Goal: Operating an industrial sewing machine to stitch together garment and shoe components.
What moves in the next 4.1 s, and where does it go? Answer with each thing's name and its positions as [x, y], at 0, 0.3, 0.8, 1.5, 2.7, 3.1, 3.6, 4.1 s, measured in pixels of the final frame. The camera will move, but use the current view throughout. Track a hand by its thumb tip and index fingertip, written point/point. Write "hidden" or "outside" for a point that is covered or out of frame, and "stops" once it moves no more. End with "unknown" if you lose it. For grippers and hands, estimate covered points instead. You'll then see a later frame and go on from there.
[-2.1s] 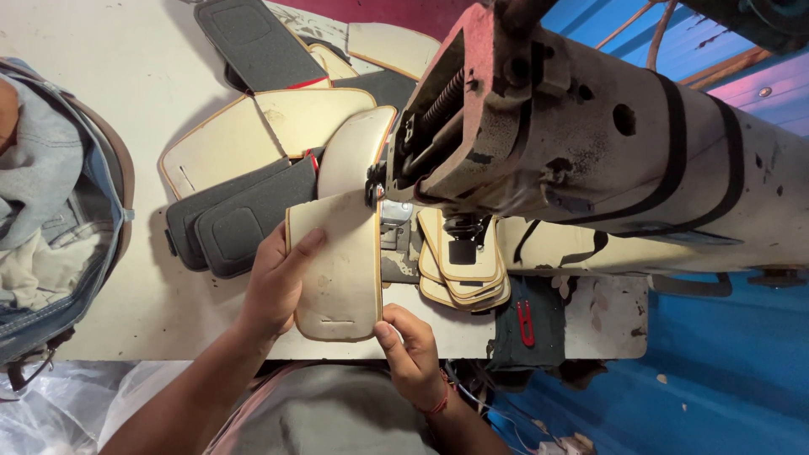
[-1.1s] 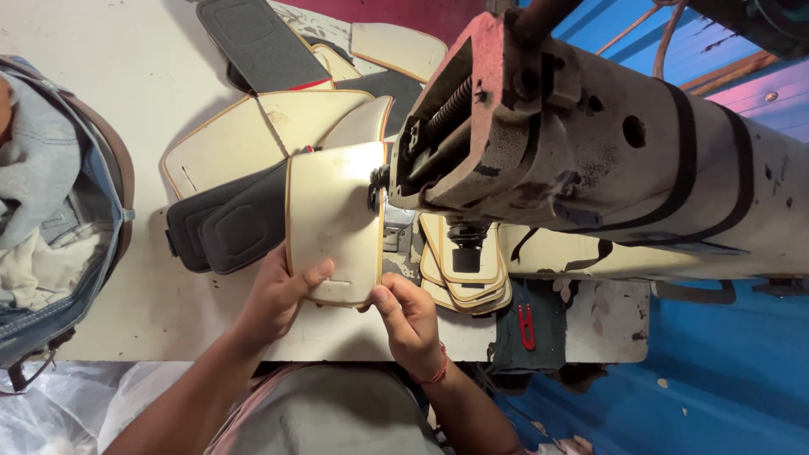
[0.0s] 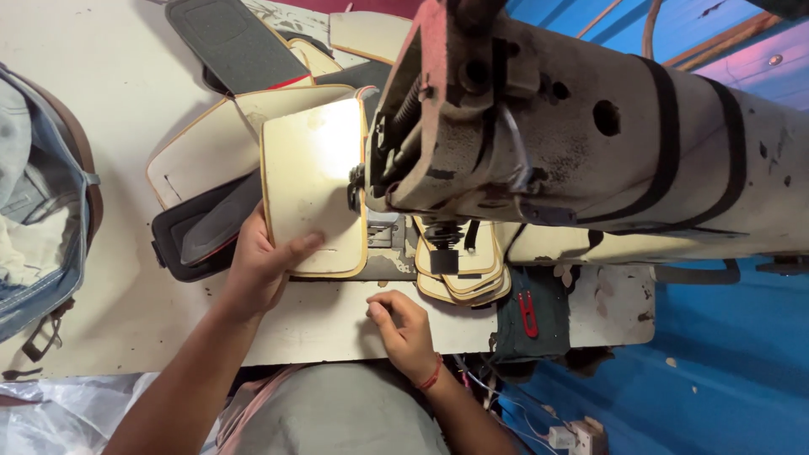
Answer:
cream panel with tan edging: [315, 190] [320, 181] [318, 181] [315, 171] [286, 154] [275, 209] [284, 235] [284, 226]
dark gray panel with cream back: hidden hidden hidden hidden hidden [269, 121] [251, 139] [246, 144]
left hand: [316, 240]/[310, 191] [320, 233]/[313, 184] [318, 231]/[311, 182] [314, 218]/[306, 169] [310, 200]/[295, 175] [300, 234]/[286, 205] [322, 249]/[327, 241] [326, 233]/[330, 227]
right hand: [373, 307]/[367, 305] [391, 313]/[390, 311] [384, 313]/[385, 312] [380, 314]/[381, 313] stops

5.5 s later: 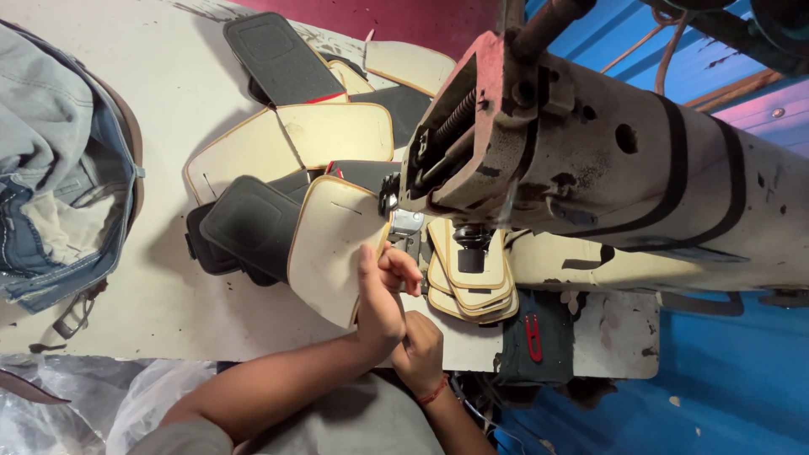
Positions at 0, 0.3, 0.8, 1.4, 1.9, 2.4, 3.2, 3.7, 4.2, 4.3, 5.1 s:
cream panel with tan edging: [336, 250] [347, 246] [347, 252] [346, 236] [349, 213] [344, 176] [349, 158] [366, 179] stops
dark gray panel with cream back: [253, 226] [251, 238] [251, 238] [251, 238] [251, 238] [251, 238] [251, 238] [286, 226] [273, 216] stops
blue jeans with brown belt: [61, 171] [61, 171] [61, 171] [61, 171] [61, 171] [61, 171] [61, 171] [61, 171] [61, 171] [20, 189] [180, 271]
left hand: [361, 249]/[395, 255] [395, 374]/[394, 366] [333, 260]/[315, 227] [342, 269]/[313, 226] [343, 236]/[314, 199] [340, 197]/[309, 163] [338, 166]/[319, 140] [310, 257]/[282, 193] outside outside [370, 349]/[367, 340]
right hand: [391, 329]/[401, 332] [392, 344]/[392, 328] [383, 310]/[369, 307] [388, 294]/[378, 303] [400, 273]/[388, 277] [648, 291]/[672, 292] [628, 289]/[663, 284] [612, 284]/[661, 282] [605, 274]/[653, 275] [602, 275]/[652, 277] [448, 300]/[433, 288]

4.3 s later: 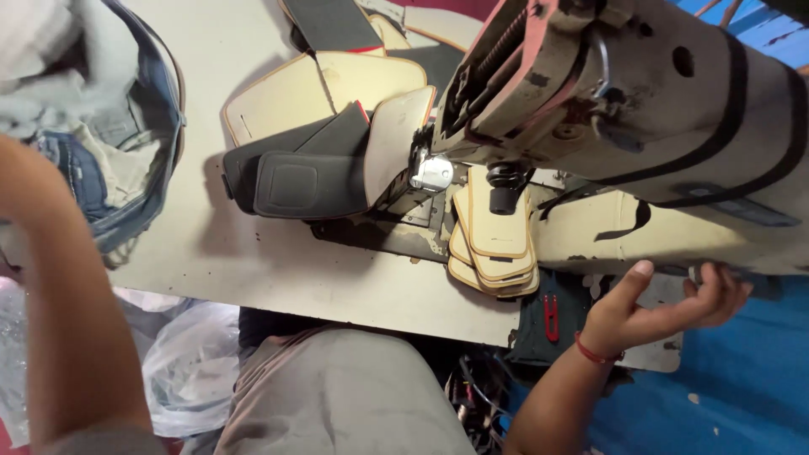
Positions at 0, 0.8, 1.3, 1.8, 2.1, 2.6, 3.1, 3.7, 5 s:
blue jeans with brown belt: [91, 126] [228, 220] [263, 216] [262, 211] [248, 218] [239, 211] [249, 213] [248, 215] [259, 191]
left hand: [46, 97]/[32, 84] [405, 313]/[405, 302] [368, 288]/[360, 247] [419, 237]/[419, 201] [388, 198]/[404, 152] [377, 216]/[389, 158] [379, 203]/[379, 144] [377, 196]/[383, 171] [319, 210]/[336, 199]
right hand: [648, 264]/[703, 270] [483, 276]/[468, 264] [500, 271]/[483, 275] [465, 331]/[502, 278] [516, 296]/[517, 280] [544, 266]/[536, 260] [537, 261]/[524, 262] [539, 290]/[524, 285] [491, 312]/[498, 303]

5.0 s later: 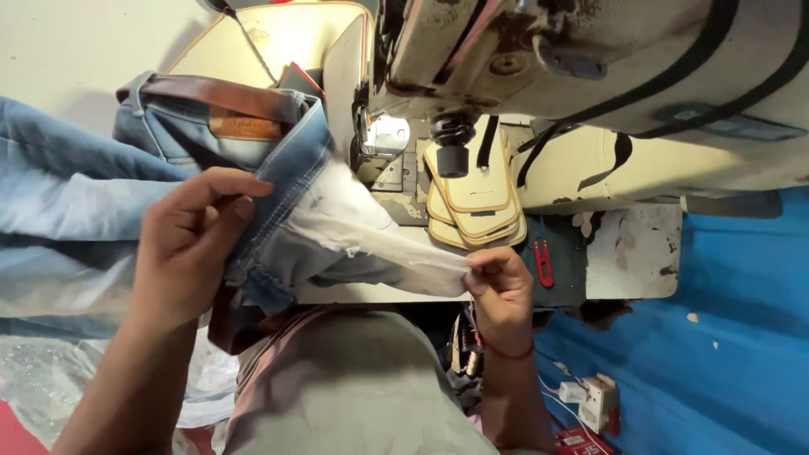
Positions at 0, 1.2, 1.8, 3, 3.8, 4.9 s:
blue jeans with brown belt: [171, 196] [157, 207] [163, 208] [176, 212] [172, 209] [187, 221]
left hand: [241, 205]/[258, 189] [253, 187]/[278, 166] [304, 208]/[307, 173] [345, 229]/[323, 216] [318, 260]/[360, 249] [334, 281]/[377, 245]
right hand: [466, 277]/[471, 267] [442, 291]/[446, 268] [480, 261]/[455, 265] [466, 252]/[454, 246] [466, 262]/[461, 259] [482, 274]/[489, 257]

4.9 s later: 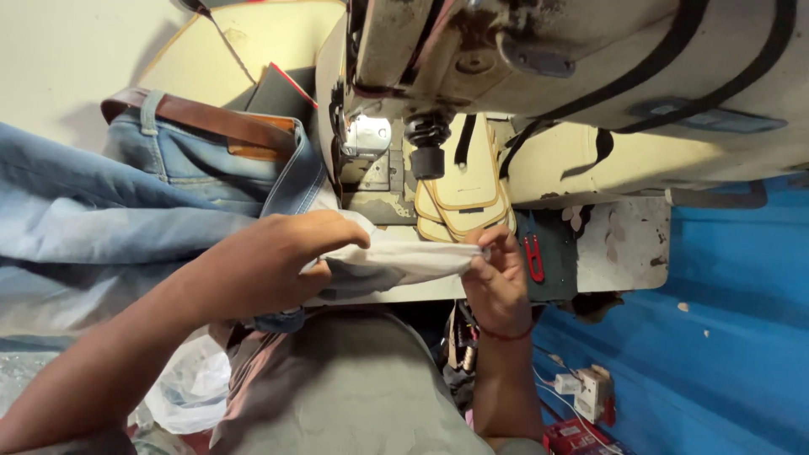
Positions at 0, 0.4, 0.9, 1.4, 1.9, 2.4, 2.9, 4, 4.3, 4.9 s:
blue jeans with brown belt: [171, 215] [175, 223] [185, 229] [193, 233] [197, 243] [186, 243] [115, 224] [164, 240] stops
left hand: [323, 274]/[367, 237] [369, 286]/[381, 253] [386, 305]/[405, 270] [411, 313]/[415, 297] [401, 308]/[401, 298] [323, 307]/[322, 303] unknown
right hand: [475, 265]/[482, 247] [470, 272]/[478, 269] [473, 280]/[470, 266] [468, 294]/[472, 276] [465, 296]/[471, 285] [490, 312]/[500, 296] [436, 337]/[438, 337] [418, 283]/[419, 260] [366, 287]/[371, 256] [399, 287]/[394, 276]

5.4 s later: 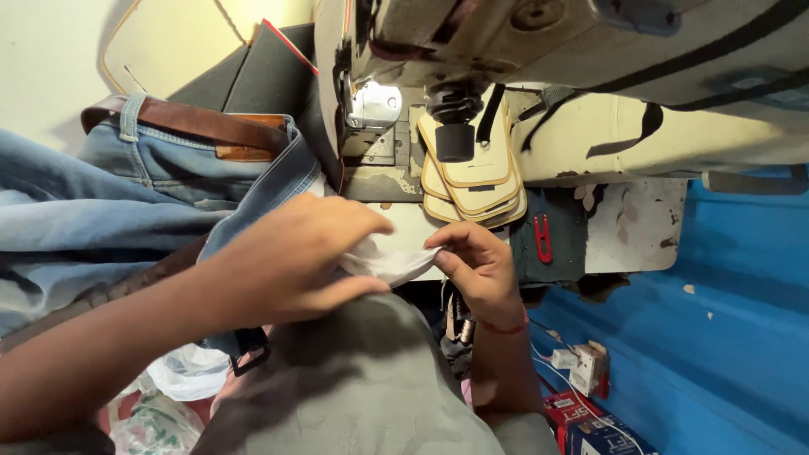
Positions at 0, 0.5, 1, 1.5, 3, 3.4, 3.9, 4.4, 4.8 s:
blue jeans with brown belt: [158, 221] [155, 215] [162, 215] [159, 215] [152, 219] [156, 219] [151, 215] [121, 212] [90, 203]
left hand: [376, 282]/[378, 240] [407, 245]/[376, 244] [376, 242]/[394, 227] [404, 266]/[402, 252] [399, 243]/[405, 229] [404, 232]/[394, 224] [339, 286]/[334, 257] [263, 278]/[268, 255] [295, 235]/[295, 218]
right hand: [439, 255]/[434, 242] [458, 238]/[448, 224] [449, 261]/[454, 235] [450, 268]/[449, 241] [456, 240]/[452, 232] [451, 230]/[441, 223] [471, 242]/[466, 222] [462, 236]/[461, 220] [405, 242]/[410, 213]

